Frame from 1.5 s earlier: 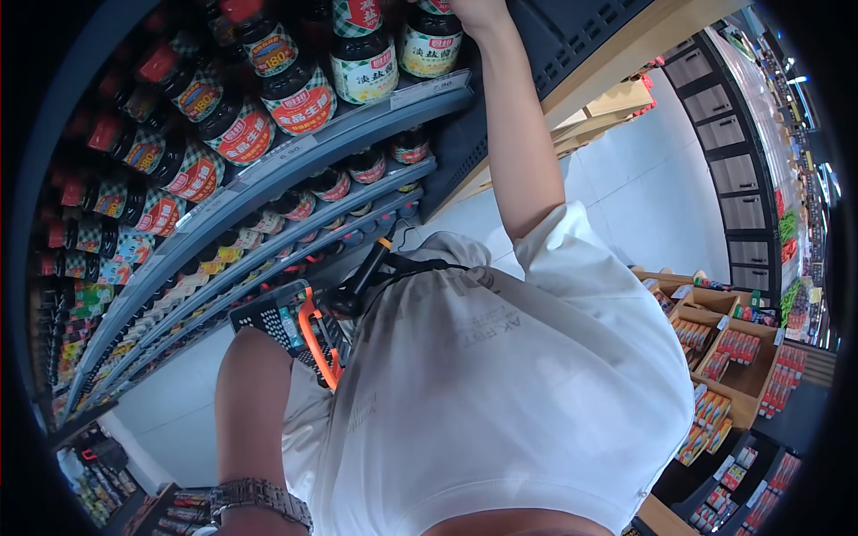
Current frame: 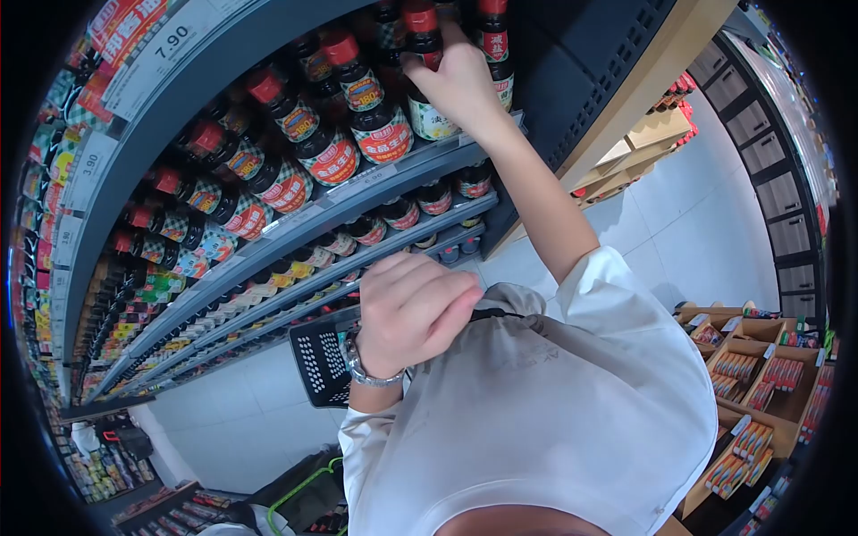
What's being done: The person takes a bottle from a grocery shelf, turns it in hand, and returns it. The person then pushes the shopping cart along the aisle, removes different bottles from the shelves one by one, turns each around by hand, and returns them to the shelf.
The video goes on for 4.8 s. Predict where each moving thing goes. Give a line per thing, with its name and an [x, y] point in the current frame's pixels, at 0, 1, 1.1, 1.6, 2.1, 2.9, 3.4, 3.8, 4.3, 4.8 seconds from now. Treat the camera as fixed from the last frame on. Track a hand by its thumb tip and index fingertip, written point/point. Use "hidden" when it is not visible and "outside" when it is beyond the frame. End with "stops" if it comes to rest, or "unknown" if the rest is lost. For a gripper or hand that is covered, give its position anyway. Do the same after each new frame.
soy sauce bottle with pale green label: [432, 91] [486, 343] [476, 351] [496, 339] [522, 350] [537, 318] [553, 300] [500, 276] [461, 302] [464, 306]
left hand: [469, 286]/[463, 278] [425, 316]/[423, 311] [429, 328]/[430, 331] [516, 386]/[513, 340] [530, 395]/[565, 375] [521, 387]/[544, 364] [503, 359]/[531, 331] [446, 325]/[461, 291] [360, 313]/[424, 319] [356, 312]/[426, 322]
right hand: [408, 64]/[430, 25] [518, 318]/[500, 284] [504, 317]/[485, 290] [536, 332]/[526, 304] [587, 343]/[570, 329] [559, 338]/[538, 323] [555, 285]/[524, 260] [436, 247]/[431, 233] [385, 242]/[369, 238] [388, 238]/[383, 231]

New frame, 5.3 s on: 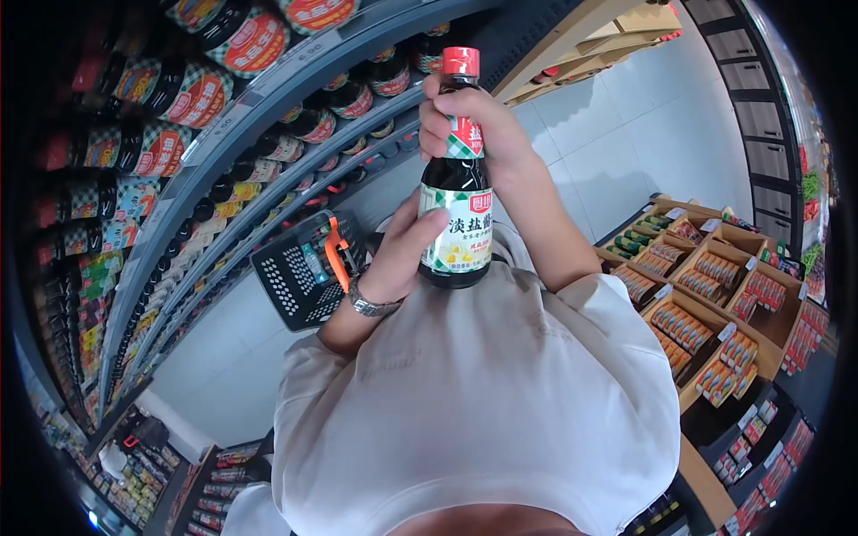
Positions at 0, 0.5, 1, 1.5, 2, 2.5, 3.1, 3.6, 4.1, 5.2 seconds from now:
soy sauce bottle with pale green label: [457, 188] [519, 165] [520, 174] [487, 166] [438, 166] [456, 133] outside outside outside outside
soy sauce bottle with orange label: [316, 11] [316, 11] [316, 11] [316, 11] [316, 11] [316, 11] [316, 11] [316, 11] [316, 11] outside
left hand: [432, 203]/[459, 188] [513, 149]/[585, 167] [527, 165]/[548, 173] [472, 161]/[563, 165] [408, 168]/[481, 167] [454, 197]/[409, 102] [449, 59]/outside [439, 11]/outside [437, 3]/outside [343, 46]/[342, 34]
right hand: [444, 97]/[430, 90] [560, 81]/[546, 73] [543, 99]/[525, 92] [522, 80]/[495, 73] [448, 80]/[429, 72] [465, 44]/[482, 4] unknown

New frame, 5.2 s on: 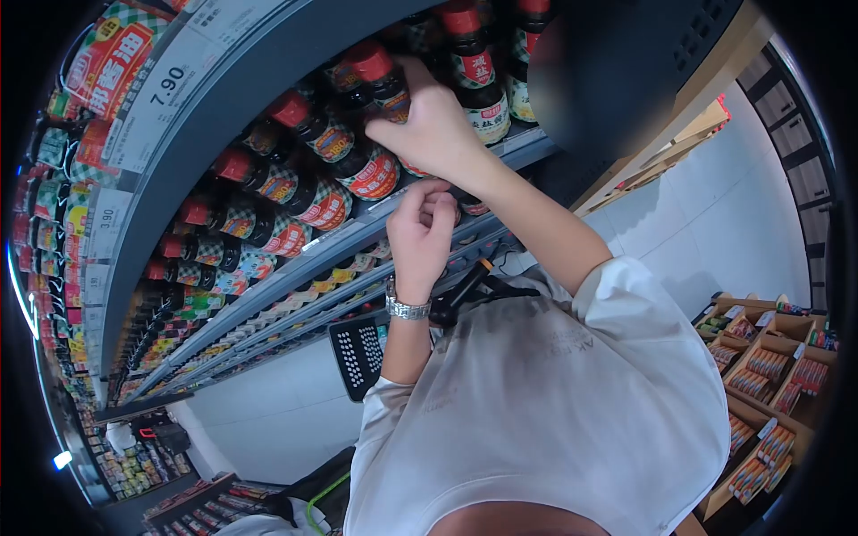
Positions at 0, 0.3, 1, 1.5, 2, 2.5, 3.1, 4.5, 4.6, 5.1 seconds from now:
soy sauce bottle with orange label: [399, 114] [433, 146] [553, 262] [582, 273] [577, 288] [523, 307] [479, 330] [505, 334] [501, 333] [471, 335]
left hand: [443, 199]/[442, 188] [461, 227]/[463, 216] [536, 290]/[557, 276] [601, 289]/[587, 271] [602, 302]/[581, 286] [517, 318]/[523, 308] [454, 343]/[469, 328] [495, 352]/[514, 342] [495, 351]/[507, 338] [430, 348]/[491, 345]
right hand: [376, 121]/[390, 67] [388, 155]/[402, 112] [593, 202]/[572, 193] [612, 213]/[594, 209] [601, 227]/[583, 225] [535, 244]/[519, 243] [472, 292]/[466, 279] [515, 282]/[505, 279] [508, 277]/[499, 275] [471, 280]/[455, 281]

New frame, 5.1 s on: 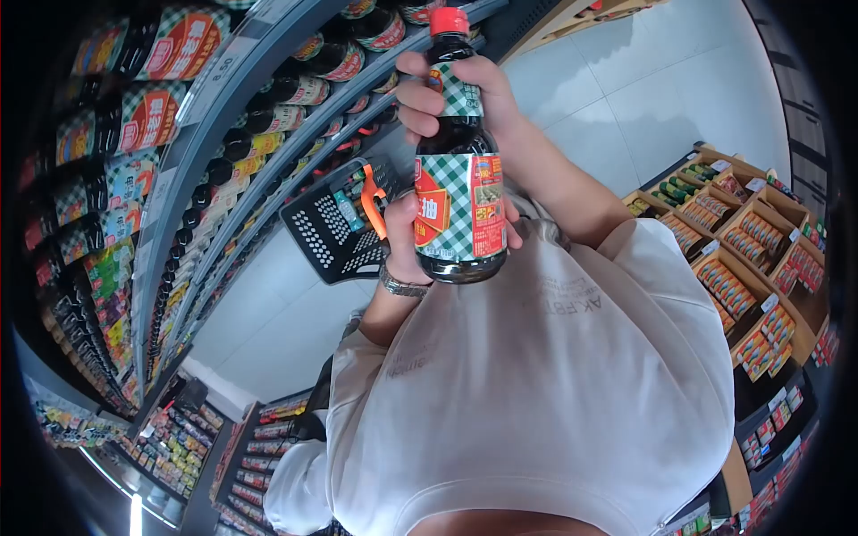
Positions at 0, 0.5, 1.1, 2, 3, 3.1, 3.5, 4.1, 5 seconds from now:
soy sauce bottle with orange label: [457, 163] [420, 162] [466, 147] [585, 103] [596, 81] [574, 80] [477, 88] [422, 92] [412, 131]
left hand: [400, 193]/[497, 172] [433, 204]/[429, 166] [425, 166]/[473, 157] [576, 136]/[580, 121] [544, 120]/[602, 109] [512, 118]/[589, 106] [426, 105]/[508, 95] [368, 107]/[460, 100] [381, 155]/[425, 141]
right hand: [451, 62]/[420, 70] [368, 107]/[380, 97] [440, 71]/[430, 68] [572, 26]/[543, 21] outside outside outside/[436, 2] outside/[393, 7] [394, 34]/[382, 34]

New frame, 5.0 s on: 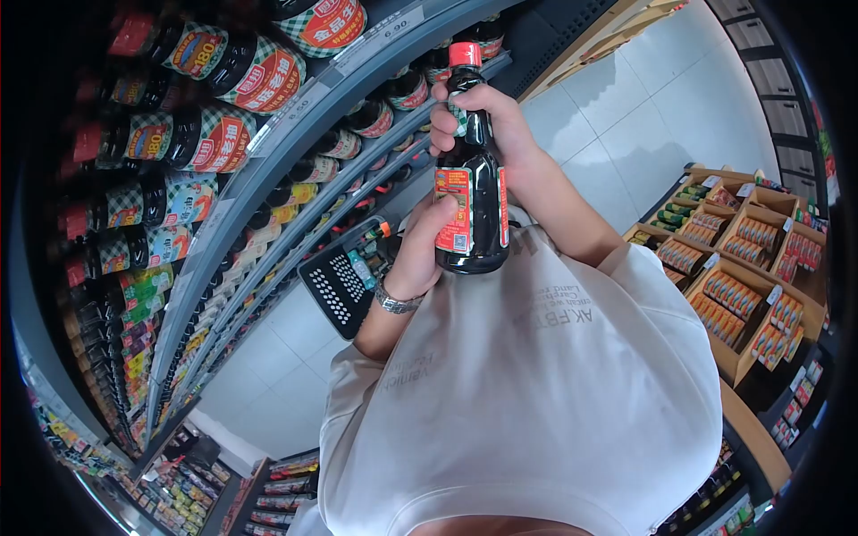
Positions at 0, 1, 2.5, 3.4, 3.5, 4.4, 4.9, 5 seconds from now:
soy sauce bottle with orange label: [471, 174] [481, 182] outside outside outside outside outside outside
soy sauce bottle with orange label: [316, 20] [316, 20] [316, 20] [316, 20] [316, 20] [316, 20] outside outside
left hand: [445, 194]/[473, 185] [459, 198]/[490, 188] [499, 86]/outside [420, 17]/outside [418, 19]/outside [385, 63]/[390, 52] [390, 123]/[405, 126] [402, 147]/[418, 153]
right hand: [459, 96]/[447, 96] [460, 110]/[455, 115] unknown

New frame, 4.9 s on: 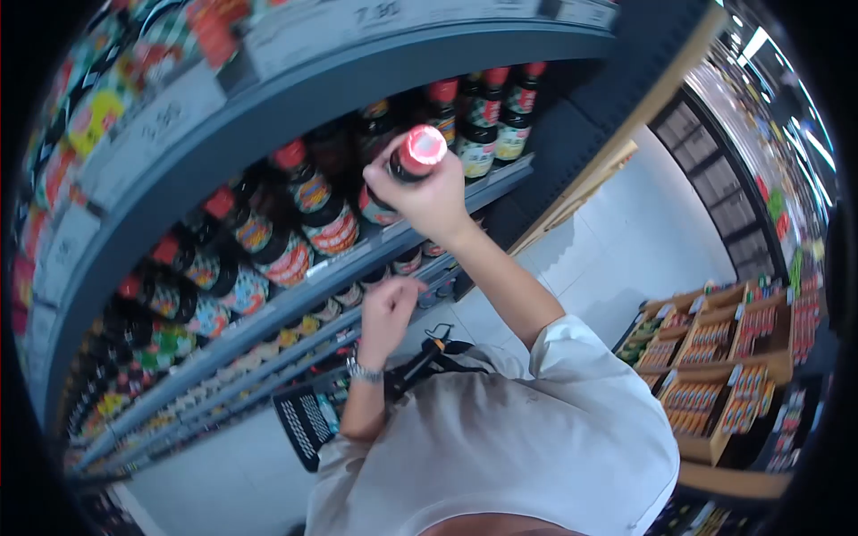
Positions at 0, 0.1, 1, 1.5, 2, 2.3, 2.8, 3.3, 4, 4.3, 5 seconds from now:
soy sauce bottle with orange label: [397, 181] [409, 186] [524, 347] [512, 357] [472, 357] [477, 355] [459, 353] [484, 363] [497, 363] [505, 364] [480, 356]
left hand: [414, 283]/[422, 287] [419, 300]/[427, 306] [535, 350]/[546, 351] [513, 352]/[538, 352] [469, 352]/[493, 352] [463, 333]/[502, 350] [445, 333]/[477, 343] [477, 348]/[514, 354] [487, 354]/[528, 358] [498, 353]/[527, 355] [472, 339]/[511, 349]
right hand: [367, 170]/[381, 153] [387, 180]/[406, 164] [574, 307]/[560, 305] [550, 311]/[534, 307] [479, 320]/[472, 314] [494, 298]/[481, 291] [453, 300]/[451, 293] [495, 310]/[485, 307] [507, 320]/[491, 321] [509, 321]/[501, 315] [487, 306]/[478, 301]

